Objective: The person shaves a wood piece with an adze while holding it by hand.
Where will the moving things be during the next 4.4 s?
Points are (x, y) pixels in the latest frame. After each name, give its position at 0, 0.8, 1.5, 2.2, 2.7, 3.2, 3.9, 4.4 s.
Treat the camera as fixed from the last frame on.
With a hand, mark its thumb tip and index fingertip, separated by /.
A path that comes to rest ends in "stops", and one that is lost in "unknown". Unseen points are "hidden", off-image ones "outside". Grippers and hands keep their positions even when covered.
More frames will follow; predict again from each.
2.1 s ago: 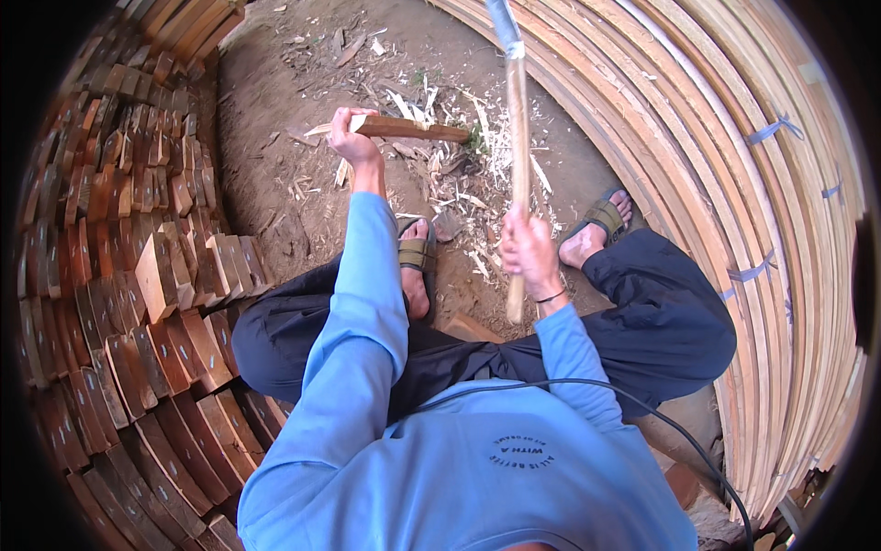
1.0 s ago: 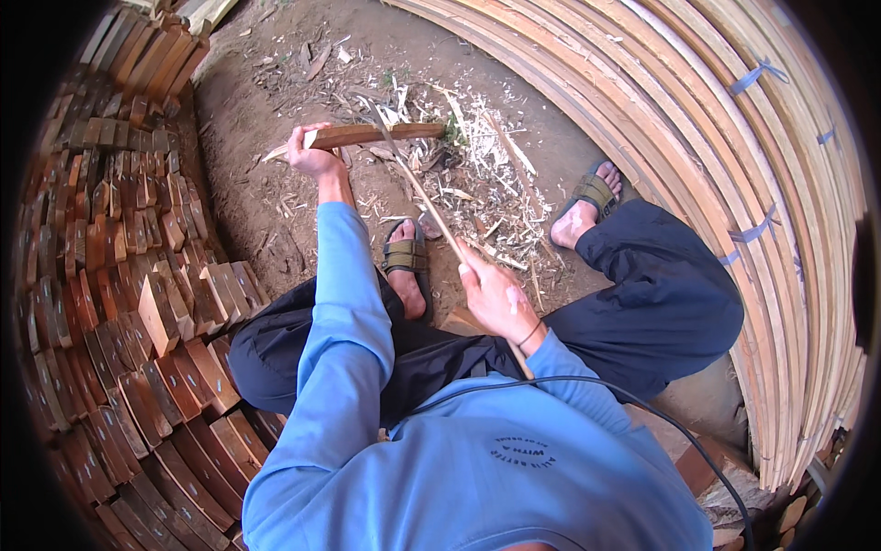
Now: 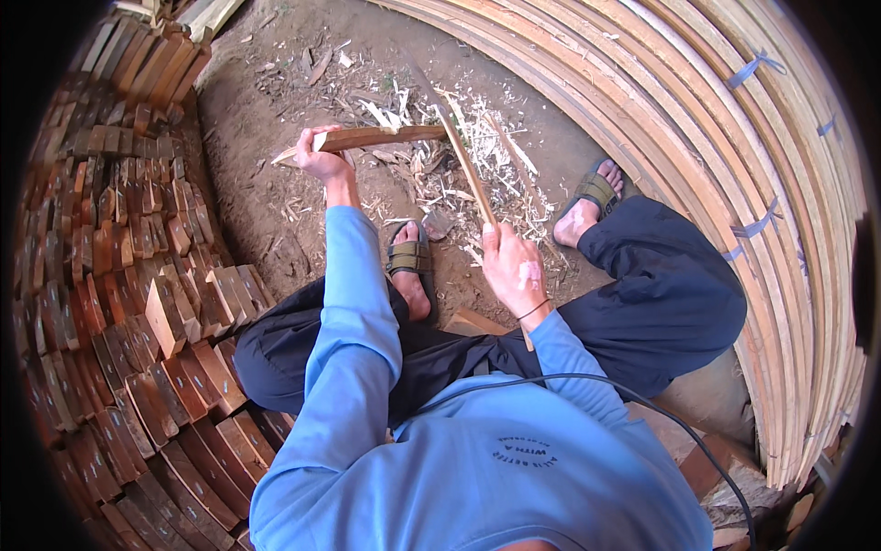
brown wood piece with pointed end: (372, 135) (368, 135) (365, 134) (369, 112) (392, 89) (383, 102) (371, 102) (379, 103)
adze blade with long wooden handle: (479, 193) (445, 210) (437, 222) (452, 218) (456, 200) (444, 197) (446, 200) (444, 188)
left hand: (304, 133)/(320, 128) (295, 133)/(309, 129) (291, 136)/(301, 131) (304, 92)/(325, 83) (327, 53)/(349, 51) (310, 71)/(332, 69) (311, 80)/(327, 77) (311, 85)/(330, 80)
right hand: (488, 231)/(501, 228) (466, 250)/(471, 244) (466, 272)/(471, 258) (463, 250)/(474, 256) (469, 245)/(477, 250) (456, 242)/(460, 249) (453, 240)/(461, 250) (454, 231)/(460, 245)

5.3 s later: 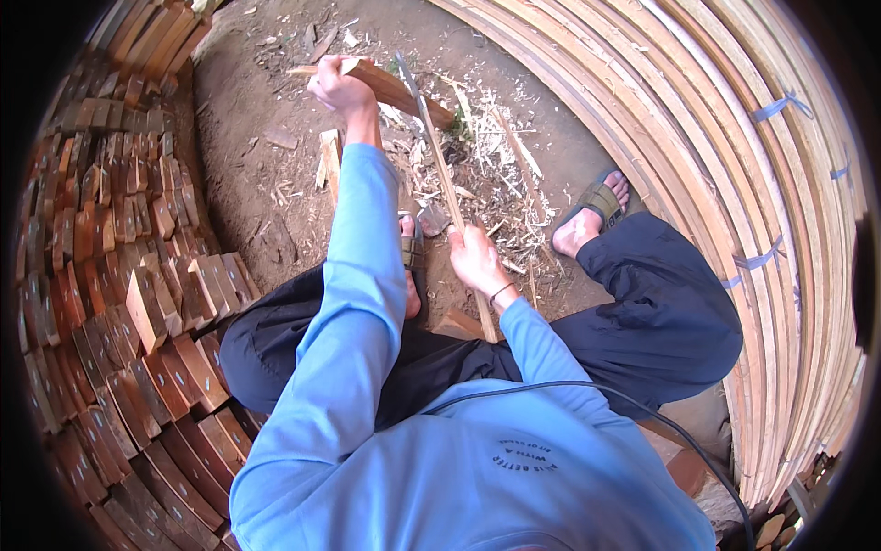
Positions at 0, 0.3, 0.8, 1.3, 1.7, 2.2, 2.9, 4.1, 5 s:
brown wood piece with pointed end: (387, 88) (383, 91) (380, 90) (380, 94) (381, 93) (382, 96) (378, 99) (372, 103) (380, 104)
adze blade with long wooden handle: (447, 190) (448, 193) (449, 208) (447, 207) (451, 217) (448, 198) (447, 218) (442, 218) (438, 204)
left hand: (322, 62)/(348, 57) (317, 64)/(341, 63) (312, 60)/(336, 54) (313, 66)/(340, 64) (317, 65)/(340, 63) (313, 73)/(337, 69) (317, 76)/(342, 73) (303, 87)/(328, 85) (308, 84)/(331, 83)

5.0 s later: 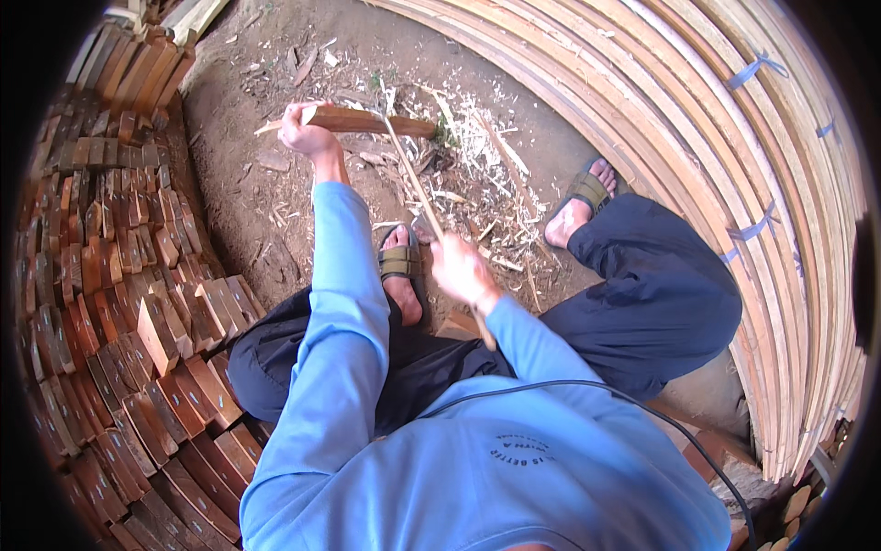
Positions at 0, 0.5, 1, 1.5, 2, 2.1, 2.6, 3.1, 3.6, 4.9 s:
brown wood piece with pointed end: (361, 121) (358, 128) (347, 136) (348, 135) (349, 132) (350, 132) (352, 131) (358, 130) (357, 129) (350, 136)
adze blade with long wooden handle: (427, 211) (497, 133) (447, 200) (440, 208) (437, 203) (437, 202) (431, 199) (438, 196) (441, 209) (446, 229)
left hand: (290, 109)/(312, 106) (284, 124)/(301, 117) (273, 142)/(285, 135) (275, 137)/(288, 132) (277, 133)/(292, 128) (278, 132)/(293, 127) (280, 133)/(296, 128) (287, 123)/(306, 118) (291, 123)/(311, 121) (279, 138)/(294, 133)
right hand: (435, 249)/(444, 252) (503, 150)/(489, 171) (462, 230)/(462, 245) (452, 236)/(452, 248) unknown

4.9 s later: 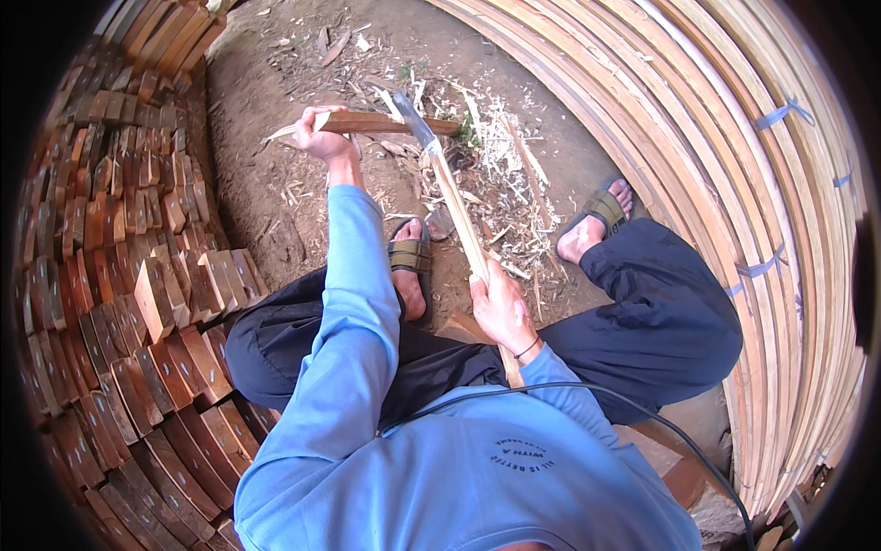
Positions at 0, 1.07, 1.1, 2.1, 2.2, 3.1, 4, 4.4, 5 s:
brown wood piece with pointed end: (377, 123) (392, 116) (394, 114) (383, 100) (381, 106) (389, 110) (391, 120) (386, 126) (384, 128)
adze blade with long wooden handle: (464, 229) (448, 203) (448, 202) (454, 223) (456, 229) (461, 230) (518, 190) (472, 219) (468, 193)
left hand: (305, 115)/(321, 112) (332, 99)/(358, 99) (332, 96)/(359, 97) (319, 80)/(339, 77) (314, 84)/(334, 78) (325, 90)/(351, 87) (326, 104)/(347, 101) (316, 115)/(334, 110) (314, 120)/(335, 116)
right hand: (478, 276)/(485, 272) (453, 251)/(460, 248) (456, 250)/(462, 249) (458, 269)/(463, 266) (455, 271)/(460, 270) (463, 271)/(463, 264) (519, 248)/(516, 237) (479, 251)/(485, 248) (477, 240)/(484, 244)

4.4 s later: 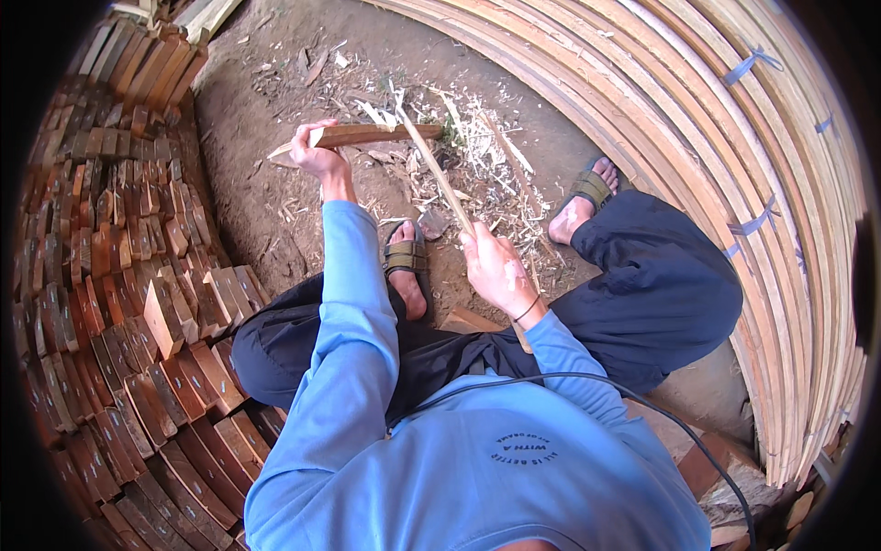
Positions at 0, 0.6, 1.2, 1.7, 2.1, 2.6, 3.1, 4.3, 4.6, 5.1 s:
adze blade with long wooden handle: (457, 211) (450, 186) (456, 208) (437, 175) (448, 209) (441, 183) (457, 201) (452, 202) stops

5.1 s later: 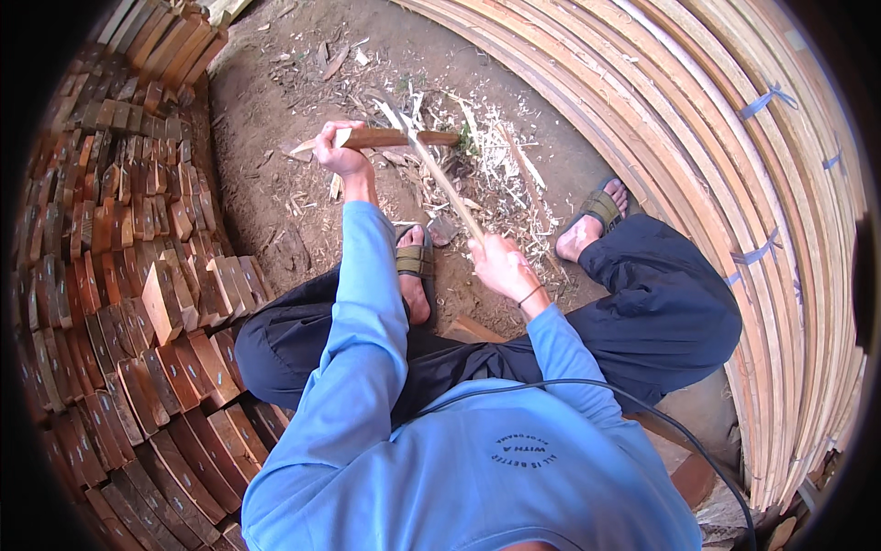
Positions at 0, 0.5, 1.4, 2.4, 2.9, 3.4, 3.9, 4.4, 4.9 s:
adze blade with long wooden handle: (461, 211) (470, 172) (462, 205) (469, 194) (466, 213) (461, 171) (470, 200) (461, 207) (463, 176)

